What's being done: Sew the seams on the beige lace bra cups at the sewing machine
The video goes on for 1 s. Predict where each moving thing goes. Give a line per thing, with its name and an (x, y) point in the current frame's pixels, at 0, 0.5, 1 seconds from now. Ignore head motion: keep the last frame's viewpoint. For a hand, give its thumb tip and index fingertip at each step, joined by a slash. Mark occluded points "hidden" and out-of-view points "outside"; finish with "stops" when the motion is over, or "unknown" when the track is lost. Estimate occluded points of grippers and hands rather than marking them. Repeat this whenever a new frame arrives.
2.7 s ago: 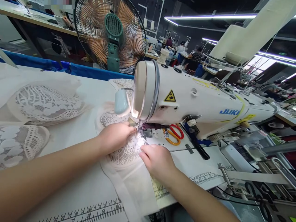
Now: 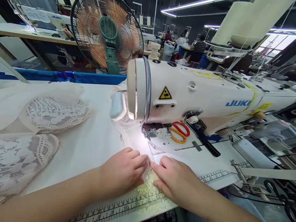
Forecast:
beige lace bra: (127, 126) (128, 120) (123, 108)
left hand: (142, 179)/(146, 172) (137, 157)/(142, 156) (133, 145)/(138, 147)
right hand: (156, 183)/(152, 170) (149, 168)/(145, 151) (144, 162)/(145, 141)

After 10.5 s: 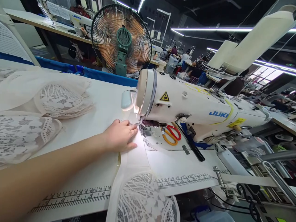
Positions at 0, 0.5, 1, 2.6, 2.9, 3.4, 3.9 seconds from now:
beige lace bra: (139, 188) (137, 181) (132, 169) (109, 159) (106, 152) (109, 143) (109, 140)
left hand: (135, 144)/(137, 131) (134, 139)/(134, 135) (138, 154)/(136, 153) unknown

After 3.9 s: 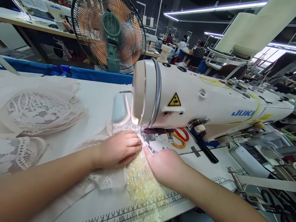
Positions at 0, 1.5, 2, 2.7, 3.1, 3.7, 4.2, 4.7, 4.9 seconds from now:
beige lace bra: (106, 154) (103, 166) (120, 166) (129, 160) (129, 156) (128, 150) (129, 140) (131, 135) (132, 133)
left hand: (136, 154)/(143, 153) (129, 134)/(122, 139) (124, 147)/(128, 147) (131, 144)/(136, 139) (133, 137)/(134, 137) (128, 163)/(129, 138) (126, 148)/(128, 126) (126, 136)/(128, 117) (127, 133)/(128, 119)
right hand: (160, 172)/(144, 147) (119, 200)/(119, 173) (137, 179)/(138, 186) (147, 169)/(149, 177) (147, 165)/(145, 170) (147, 175)/(144, 155) (138, 164)/(142, 142) (145, 176)/(146, 152) (149, 183)/(149, 159)

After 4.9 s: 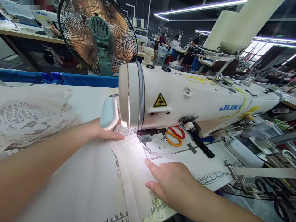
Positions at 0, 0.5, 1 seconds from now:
beige lace bra: (127, 136) (125, 137) (122, 131)
left hand: (123, 137)/(124, 122) (137, 172)/(142, 164) (137, 187)/(142, 182)
right hand: (147, 185)/(146, 160) (156, 197)/(151, 180) (154, 194)/(147, 177)

